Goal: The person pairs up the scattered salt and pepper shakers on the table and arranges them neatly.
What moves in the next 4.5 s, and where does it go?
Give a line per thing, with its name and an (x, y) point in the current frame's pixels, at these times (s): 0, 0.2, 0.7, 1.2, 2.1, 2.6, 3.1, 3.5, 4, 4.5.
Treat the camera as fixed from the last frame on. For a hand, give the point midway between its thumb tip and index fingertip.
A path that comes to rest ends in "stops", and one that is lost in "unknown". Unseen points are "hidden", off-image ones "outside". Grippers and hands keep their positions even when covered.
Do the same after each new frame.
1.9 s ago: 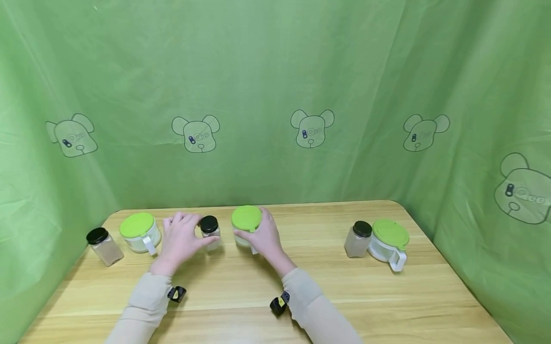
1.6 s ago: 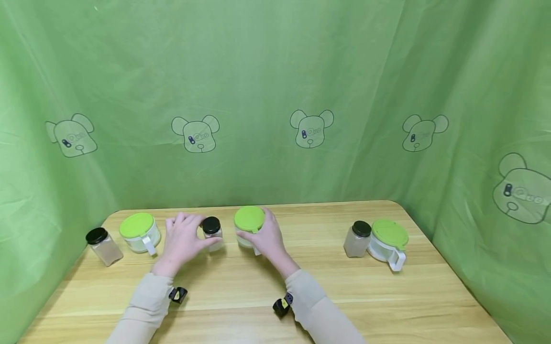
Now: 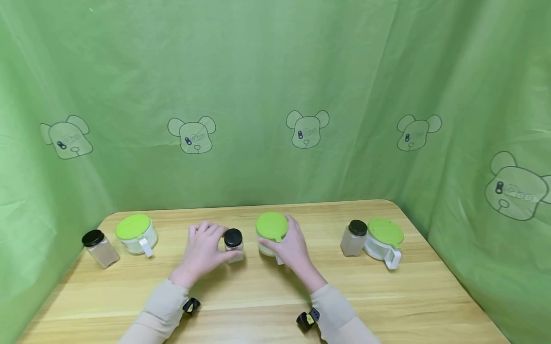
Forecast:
black-lidded glass shaker: (234, 245) (237, 246) (244, 246) (254, 244) (265, 242) stops
green-lidded seasoning pot: (272, 232) (274, 233) (283, 235) (290, 237) (293, 239) stops
left hand: (249, 242) (252, 243) (259, 243) (269, 241) (280, 237) stops
right hand: (285, 226) (288, 227) (296, 230) (303, 231) (307, 233) stops

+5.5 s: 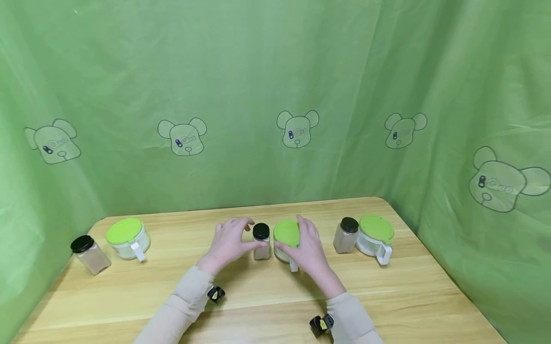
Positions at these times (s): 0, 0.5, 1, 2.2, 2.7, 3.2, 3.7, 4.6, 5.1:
left hand: (274, 232) (257, 236) (239, 241) (183, 236) (156, 231) (134, 231) (118, 234) (102, 242) (103, 246)
right hand: (302, 227) (294, 225) (280, 229) (230, 247) (217, 249) (207, 251) (198, 254) (182, 257) (176, 254)

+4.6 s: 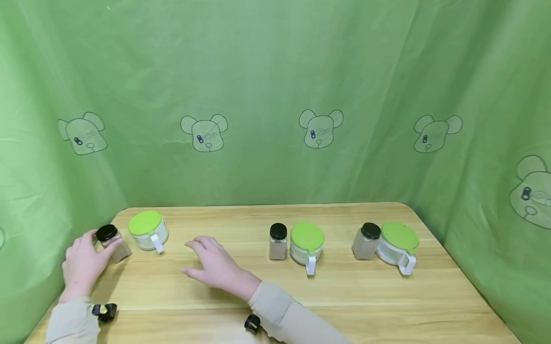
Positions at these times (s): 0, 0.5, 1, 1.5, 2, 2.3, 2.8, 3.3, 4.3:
right hand: (200, 253) (194, 250) (188, 237) (174, 228) (167, 223) stops

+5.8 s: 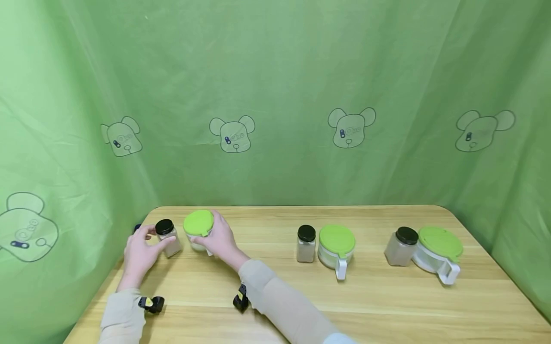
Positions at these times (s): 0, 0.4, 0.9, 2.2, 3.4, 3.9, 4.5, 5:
black-lidded glass shaker: (168, 238) (173, 238) (179, 238) (194, 239) (209, 242) (215, 243) (220, 243) (222, 243)
green-lidded seasoning pot: (199, 229) (203, 230) (211, 230) (232, 228) (246, 233) (251, 235) (255, 237) (257, 239)
left hand: (181, 231) (186, 232) (192, 232) (208, 233) (224, 236) (229, 238) (234, 238) (236, 237)
right hand: (215, 222) (219, 224) (226, 224) (248, 223) (262, 228) (267, 230) (271, 232) (273, 235)

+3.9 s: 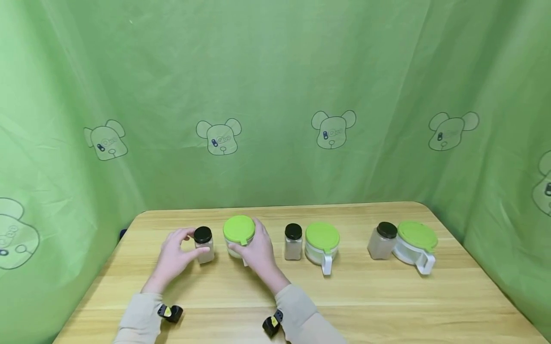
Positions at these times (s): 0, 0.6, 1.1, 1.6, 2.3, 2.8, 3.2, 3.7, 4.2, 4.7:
black-lidded glass shaker: (204, 245) (208, 244) (211, 244) (211, 244) (213, 245) (215, 245) stops
left hand: (218, 238) (222, 239) (225, 238) (225, 237) (226, 237) (228, 238) stops
right hand: (255, 230) (259, 232) (261, 235) stops

